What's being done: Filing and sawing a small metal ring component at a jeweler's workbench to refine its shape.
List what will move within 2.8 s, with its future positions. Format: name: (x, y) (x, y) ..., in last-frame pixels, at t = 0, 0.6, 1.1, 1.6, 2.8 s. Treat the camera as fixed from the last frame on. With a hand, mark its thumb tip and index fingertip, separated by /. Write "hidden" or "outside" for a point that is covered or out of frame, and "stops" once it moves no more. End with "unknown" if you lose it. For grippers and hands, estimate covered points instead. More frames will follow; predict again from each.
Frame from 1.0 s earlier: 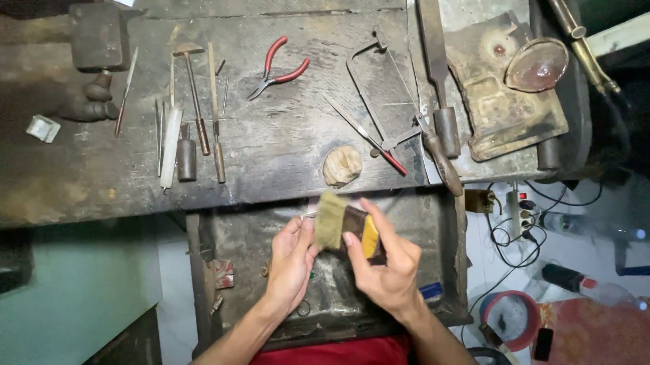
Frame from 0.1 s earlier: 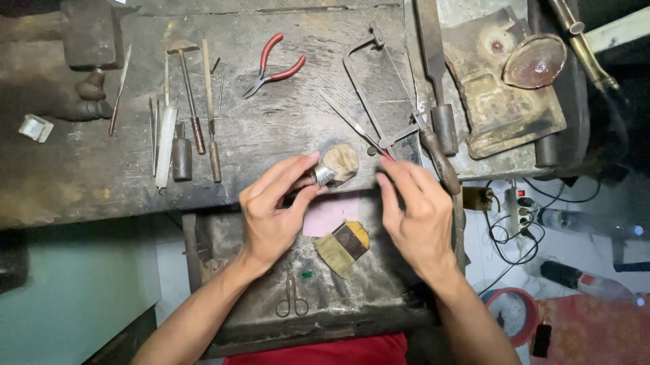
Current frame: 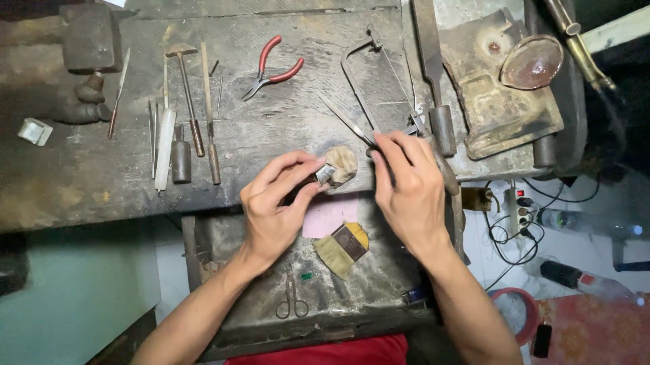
small silver ring piece: (324, 173) (334, 160) (366, 154) (364, 152) (297, 144)
red-handled needle file: (360, 133) (380, 133) (390, 170) (386, 169) (350, 143)
left hand: (321, 176)/(321, 157) (346, 171)/(333, 150) (368, 165)/(373, 147) (367, 159)/(370, 148) (271, 149)/(269, 161)
right hand: (375, 152)/(374, 139) (389, 149)/(383, 137) (399, 198)/(397, 179) (394, 192)/(395, 170) (428, 140)/(443, 117)

